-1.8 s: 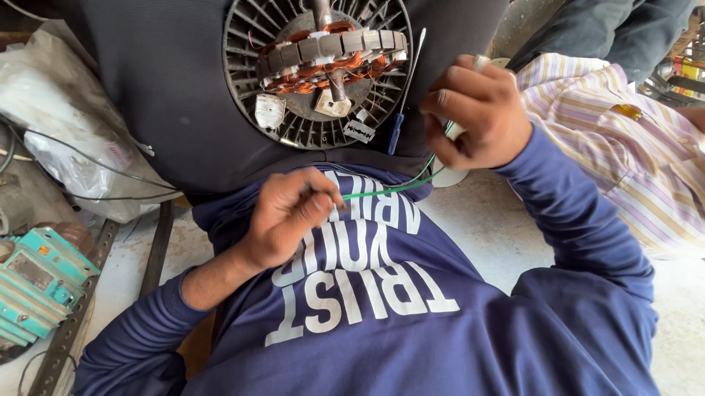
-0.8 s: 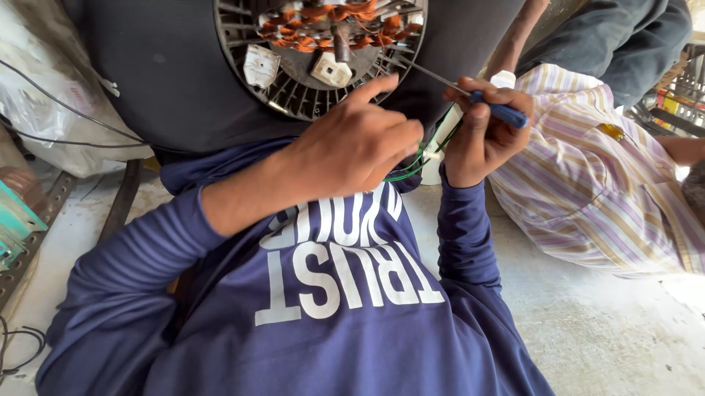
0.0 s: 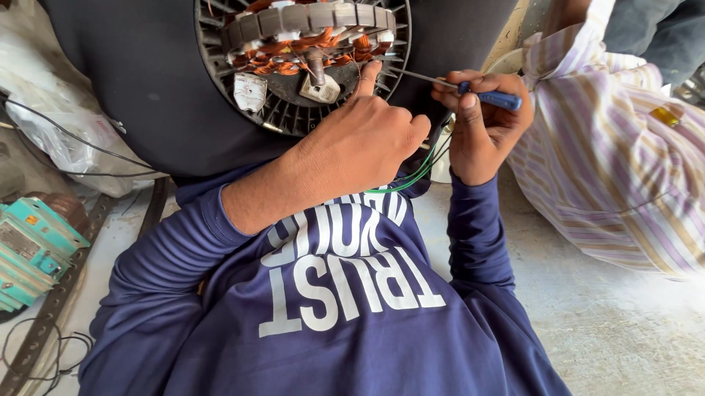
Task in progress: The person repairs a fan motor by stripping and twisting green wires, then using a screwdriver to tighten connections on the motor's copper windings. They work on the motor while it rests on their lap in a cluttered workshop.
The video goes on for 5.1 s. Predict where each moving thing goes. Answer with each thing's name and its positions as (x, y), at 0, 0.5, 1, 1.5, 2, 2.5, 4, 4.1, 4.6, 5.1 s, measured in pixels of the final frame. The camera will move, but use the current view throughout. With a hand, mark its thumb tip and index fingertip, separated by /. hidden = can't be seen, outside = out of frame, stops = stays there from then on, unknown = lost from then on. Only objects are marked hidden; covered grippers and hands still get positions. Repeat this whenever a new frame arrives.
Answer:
blue-handled screwdriver: (454, 87) (455, 89) (461, 105) (434, 114) (453, 91) (454, 85) (454, 94) (450, 95) (453, 77) (455, 77)
green wires with brass pins: (416, 176) (421, 171) (423, 174) (415, 181) (415, 181) (419, 180) (420, 189) (422, 188) (423, 194) (431, 180)
left hand: (398, 124)/(385, 146) (401, 128)/(389, 148) (390, 136)/(387, 148) (404, 125)/(397, 136) (396, 125)/(387, 138) (399, 133)/(388, 147) (388, 141)/(378, 156) (388, 140)/(380, 155) (435, 140)/(425, 138) (420, 131)/(415, 128)
right hand: (467, 91)/(480, 82) (474, 97)/(485, 87) (470, 115)/(485, 107) (436, 112)/(449, 116) (460, 95)/(472, 88) (476, 91)/(485, 82) (464, 96)/(475, 89) (460, 98)/(471, 91) (477, 90)/(480, 79) (474, 80)/(477, 71)

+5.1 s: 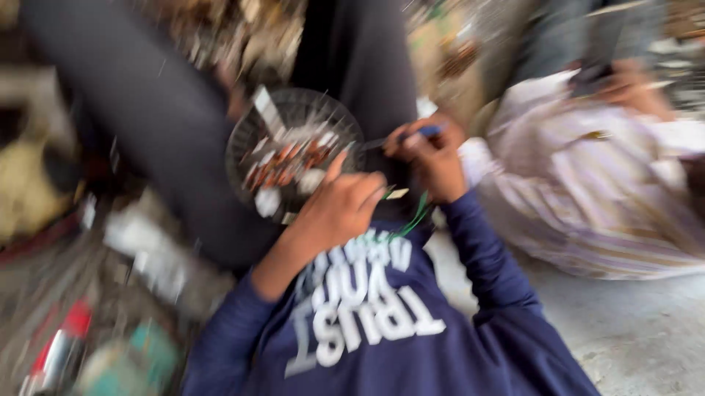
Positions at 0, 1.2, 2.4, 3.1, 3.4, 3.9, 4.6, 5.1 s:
blue-handled screwdriver: (399, 139) (370, 128) (390, 101) stops
green wires with brass pins: (408, 225) (368, 220) (337, 232) (376, 183) (423, 167) (434, 169) (418, 204) (440, 196)
left hand: (379, 193)/(375, 192) (296, 201)/(307, 211) (263, 240)/(273, 244) (253, 225)/(264, 233) (354, 181)/(354, 176) (346, 160)/(344, 158) (365, 189)/(363, 190) (364, 189)/(359, 186)
right hand: (409, 138)/(410, 131) (375, 120)/(382, 93) (368, 160)/(366, 157) (297, 199)/(284, 187) (357, 185)/(356, 173) (367, 185)/(361, 176) (431, 148)/(437, 139) (383, 181)/(390, 173)

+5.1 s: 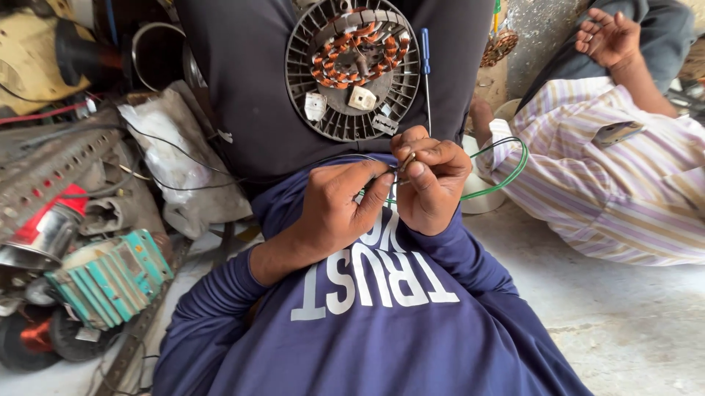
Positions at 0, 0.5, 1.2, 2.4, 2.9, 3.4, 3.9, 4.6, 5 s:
green wires with brass pins: (468, 192) (463, 192) (482, 192) (474, 206) (479, 192) (483, 196) (422, 199) (500, 182) (502, 179)
left hand: (390, 173)/(385, 169) (391, 171)/(383, 166) (378, 166)/(379, 163) (355, 161)/(363, 171) (349, 162)/(361, 171) (349, 162)/(361, 165) (333, 157)/(341, 154) (385, 169)/(391, 171) (389, 171)/(396, 169)
right hand: (411, 168)/(419, 161) (410, 168)/(422, 161) (399, 171)/(402, 152) (389, 187)/(395, 188) (385, 180)/(391, 172) (387, 176)/(394, 172) (638, 213)/(658, 210) (393, 176)/(410, 167) (395, 182)/(411, 170)

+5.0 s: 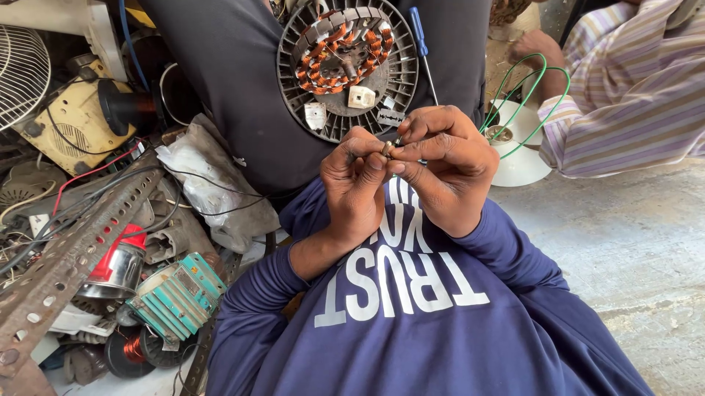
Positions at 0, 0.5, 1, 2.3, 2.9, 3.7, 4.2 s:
green wires with brass pins: (498, 132) (498, 136) (496, 136) (486, 149) (492, 148) stops
right hand: (387, 168)/(399, 152) (391, 167)/(401, 154) (394, 166)/(401, 158) (391, 155)/(396, 146) (388, 155)/(400, 146) (395, 148)/(398, 144) (388, 156)/(397, 147)

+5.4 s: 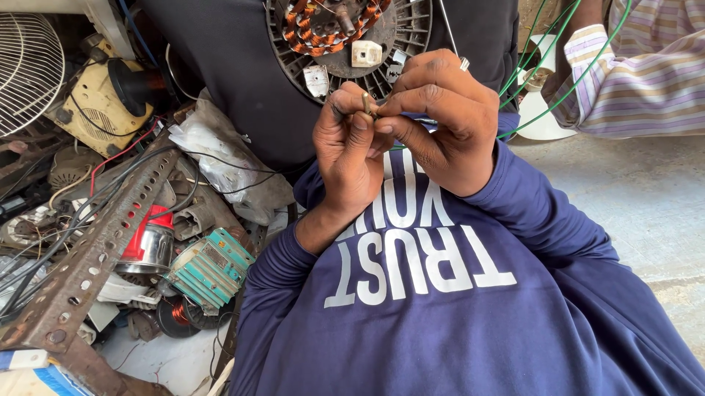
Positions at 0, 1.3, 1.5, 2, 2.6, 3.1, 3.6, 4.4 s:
green wires with brass pins: (512, 101) (506, 84) (511, 86) (515, 87) (495, 88) (499, 88) (498, 84) (505, 77)
left hand: (364, 114)/(370, 119) (386, 108)/(387, 104) (384, 107)/(382, 107) (382, 105)/(382, 112) (381, 107)/(382, 111) (379, 104)/(380, 108) (379, 100)/(380, 104) (382, 102)/(384, 100)
right hand: (372, 126)/(389, 107) (380, 101)/(397, 100) (383, 96)/(396, 98) (384, 98)/(397, 96) (383, 93)/(392, 99) (376, 90)/(392, 97) (381, 80)/(396, 90) (390, 87)/(396, 98)

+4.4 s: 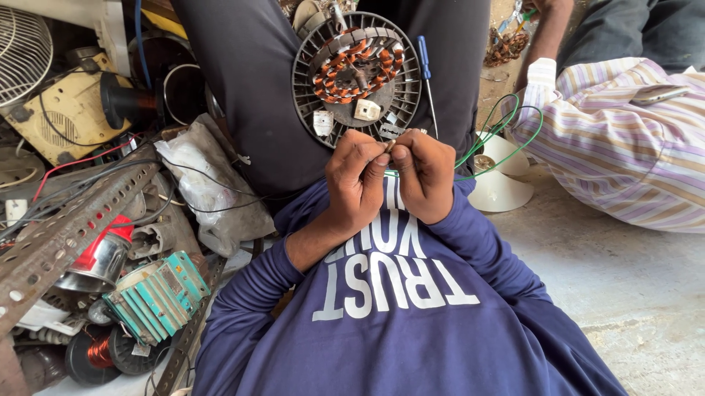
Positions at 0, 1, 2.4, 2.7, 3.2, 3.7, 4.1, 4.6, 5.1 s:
green wires with brass pins: (476, 148) (489, 148) (472, 181) (474, 178) (475, 181) (494, 153) (489, 148) (485, 147) (481, 152)
left hand: (386, 151)/(388, 151) (381, 143)/(378, 152) (374, 149)/(383, 158) (376, 148)/(383, 159) (375, 152)/(385, 159) (388, 164)/(393, 169) (390, 163)/(387, 167) (393, 160)/(392, 160) (390, 163)/(391, 160)
right hand: (393, 143)/(396, 152) (395, 145)/(396, 138) (460, 135)/(458, 131) (449, 135)/(452, 125) (446, 148)/(446, 140) (395, 171)/(407, 160) (395, 167)/(406, 160) (400, 161)/(403, 162) (393, 159)/(400, 162)

